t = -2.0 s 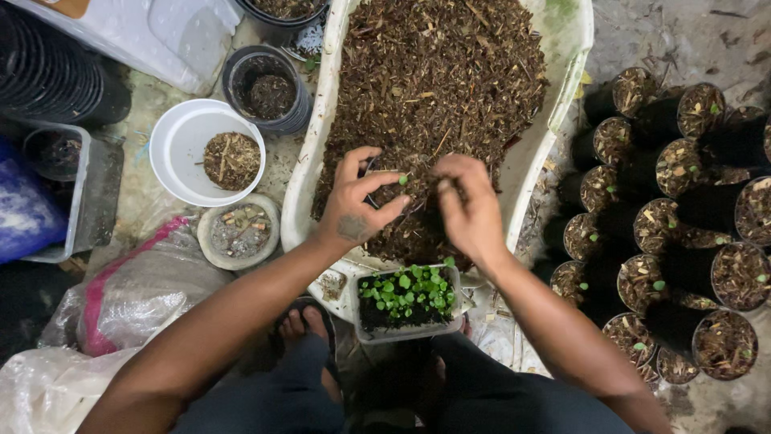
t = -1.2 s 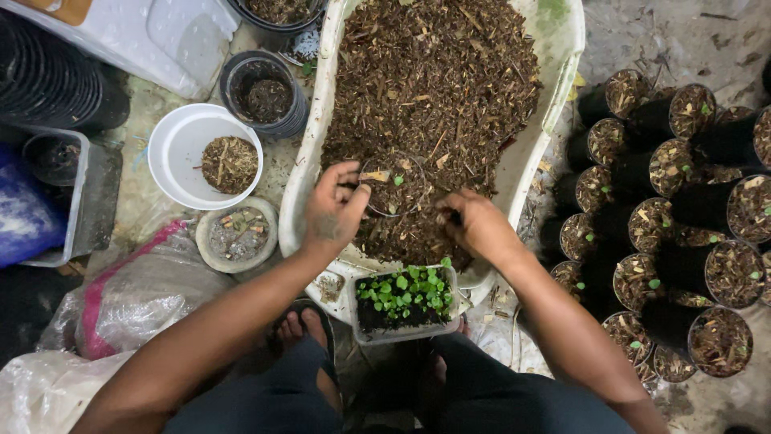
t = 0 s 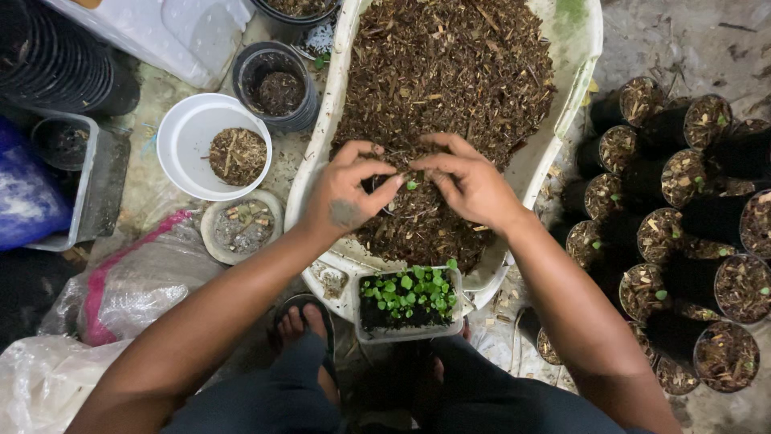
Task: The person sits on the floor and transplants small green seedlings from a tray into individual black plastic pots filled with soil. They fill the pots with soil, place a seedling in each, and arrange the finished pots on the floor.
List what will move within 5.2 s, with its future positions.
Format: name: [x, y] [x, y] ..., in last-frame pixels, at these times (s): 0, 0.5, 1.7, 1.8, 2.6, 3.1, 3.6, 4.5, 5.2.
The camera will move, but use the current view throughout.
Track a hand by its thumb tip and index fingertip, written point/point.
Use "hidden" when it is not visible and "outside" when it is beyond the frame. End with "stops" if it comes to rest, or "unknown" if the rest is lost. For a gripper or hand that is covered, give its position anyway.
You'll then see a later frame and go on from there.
black plastic pot with soil and seedling: [405, 186] [403, 184] [398, 181] [400, 180] [400, 181] [399, 181] [397, 181] [399, 181] [422, 161]
left hand: [396, 185]/[390, 171] [397, 172]/[387, 152] [395, 195]/[394, 170] [393, 206]/[387, 169] [397, 222]/[389, 176] [400, 223]/[388, 174] [384, 201]/[385, 180] [399, 221]/[370, 145] [430, 207]/[393, 125]
right hand: [434, 178]/[413, 166] [413, 177]/[418, 145] [428, 180]/[421, 160] [447, 184]/[444, 164] [433, 183]/[421, 147] [429, 209]/[411, 197] [434, 207]/[419, 188] [425, 191]/[427, 159] [500, 201]/[497, 122]

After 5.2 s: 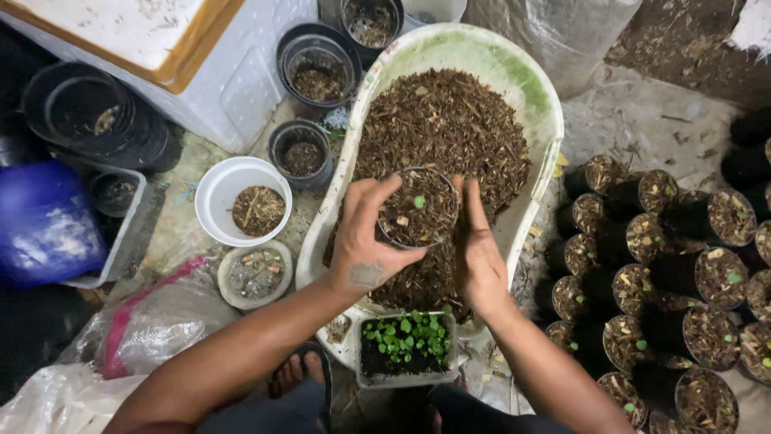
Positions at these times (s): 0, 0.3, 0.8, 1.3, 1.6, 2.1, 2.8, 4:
black plastic pot with soil and seedling: [417, 207] [417, 212] [420, 216] [422, 217] [423, 219] [424, 219] [402, 244] [402, 245]
left hand: [424, 246]/[395, 180] [422, 256]/[402, 190] [425, 259]/[415, 203] [428, 261]/[417, 204] [425, 259]/[415, 203] [416, 262]/[387, 193] [388, 241]/[383, 226] [391, 219]/[387, 223]
right hand: [478, 236]/[474, 179] [477, 237]/[469, 186] [425, 270]/[425, 224] [428, 273]/[436, 242] [423, 274]/[425, 244] [458, 225]/[456, 201] [421, 233]/[421, 227] [417, 218]/[414, 230]

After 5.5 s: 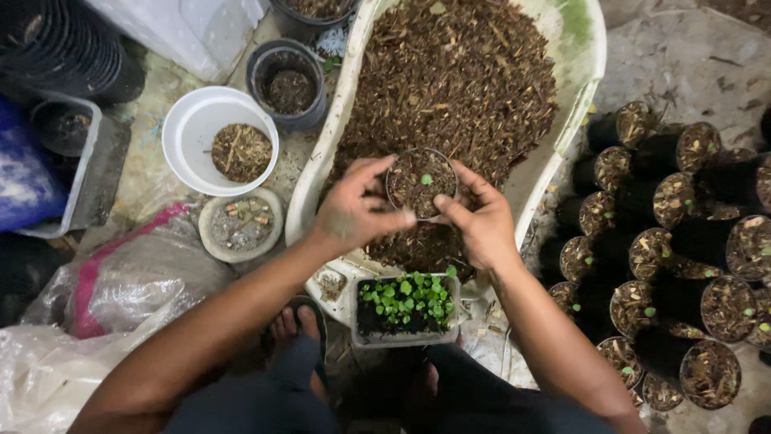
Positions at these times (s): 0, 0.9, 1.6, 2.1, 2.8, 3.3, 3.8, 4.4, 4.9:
black plastic pot with soil and seedling: [422, 184] [454, 199] [455, 229] [448, 200] [464, 207] [450, 183] [518, 182] outside [552, 382]
left hand: [408, 215]/[389, 152] [440, 244]/[411, 186] [443, 274]/[435, 189] [448, 251]/[422, 190] [448, 241]/[441, 243] [450, 233]/[412, 186] [496, 256]/[517, 188] [386, 181]/[407, 148] [413, 283]/[433, 254]
right hand: [440, 200]/[450, 165] [508, 221]/[487, 152] [524, 240]/[462, 174] [460, 261]/[470, 204] [463, 265]/[472, 239] [513, 217]/[522, 165] [539, 212]/[530, 194] outside [540, 395]/[539, 387]

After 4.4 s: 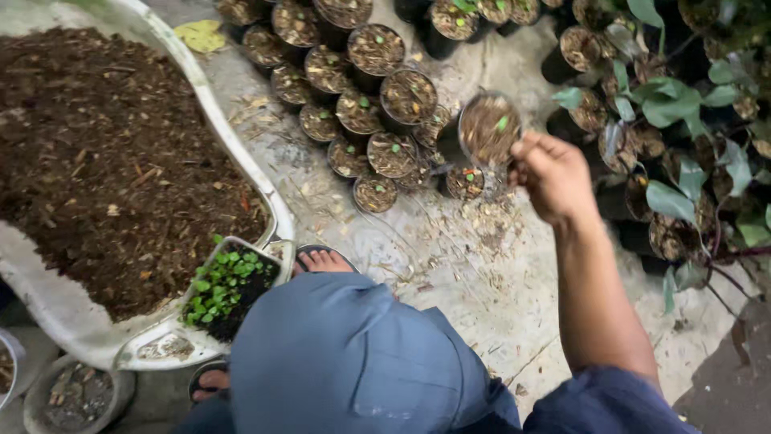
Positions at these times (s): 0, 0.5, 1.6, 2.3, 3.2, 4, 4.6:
black plastic pot with soil and seedling: [487, 130] [434, 215] [431, 203] [431, 203] [431, 203] [431, 203] hidden
left hand: [129, 263]/[118, 224] [244, 292]/[241, 256] [219, 287]/[210, 259] [122, 256]/[64, 254] [149, 216]/[70, 236] [64, 214]/[45, 246] [99, 201]/[56, 233]
right hand: [519, 147]/[512, 143] [450, 227]/[449, 222] [452, 226]/[448, 235] [256, 184]/[255, 172] [171, 183]/[216, 176] [108, 112]/[152, 101] [172, 131]/[226, 147]

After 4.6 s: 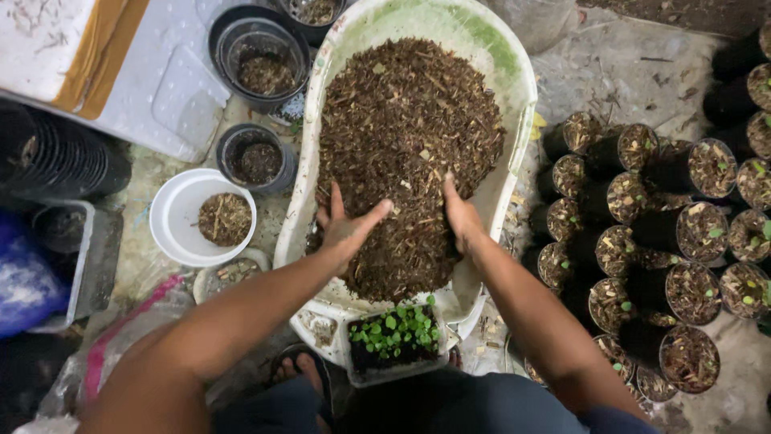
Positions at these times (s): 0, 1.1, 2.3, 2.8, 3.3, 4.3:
left hand: [389, 205]/[328, 183] [371, 188]/[371, 202] [363, 210]/[319, 220] [361, 199]/[343, 214] [350, 224]/[320, 217] [363, 186]/[322, 193]
right hand: [451, 180]/[458, 209] [448, 174]/[420, 189] [433, 224]/[408, 237] [435, 207]/[402, 219] [456, 136]/[441, 136] [451, 197]/[446, 211]

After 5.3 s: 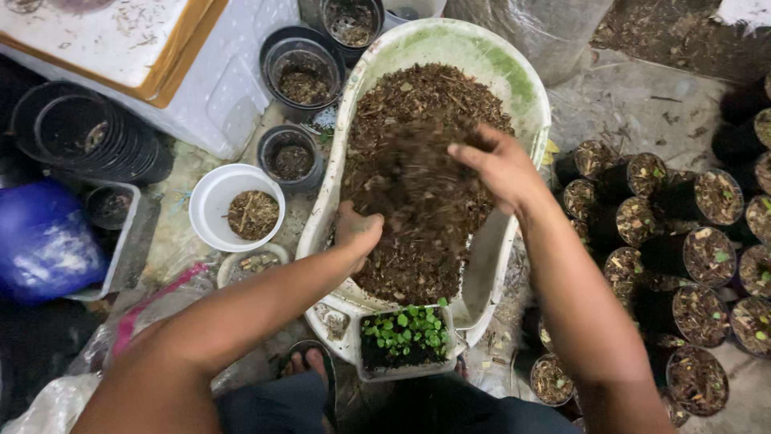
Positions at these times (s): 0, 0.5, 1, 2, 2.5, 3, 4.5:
small black plastic pot: [289, 156] [289, 156] [285, 154] [339, 123] [407, 210] stops
left hand: [377, 219]/[346, 200] [336, 139]/[336, 125] [274, 136]/[270, 123] [314, 94]/[323, 85] [395, 194]/[395, 186] [382, 204]/[385, 186] [377, 206]/[371, 192]
right hand: [454, 148]/[456, 136] [403, 265]/[381, 221] [425, 164]/[431, 163] [452, 206]/[453, 182] [441, 190]/[453, 163] [441, 182]/[448, 168] [455, 217]/[460, 200]

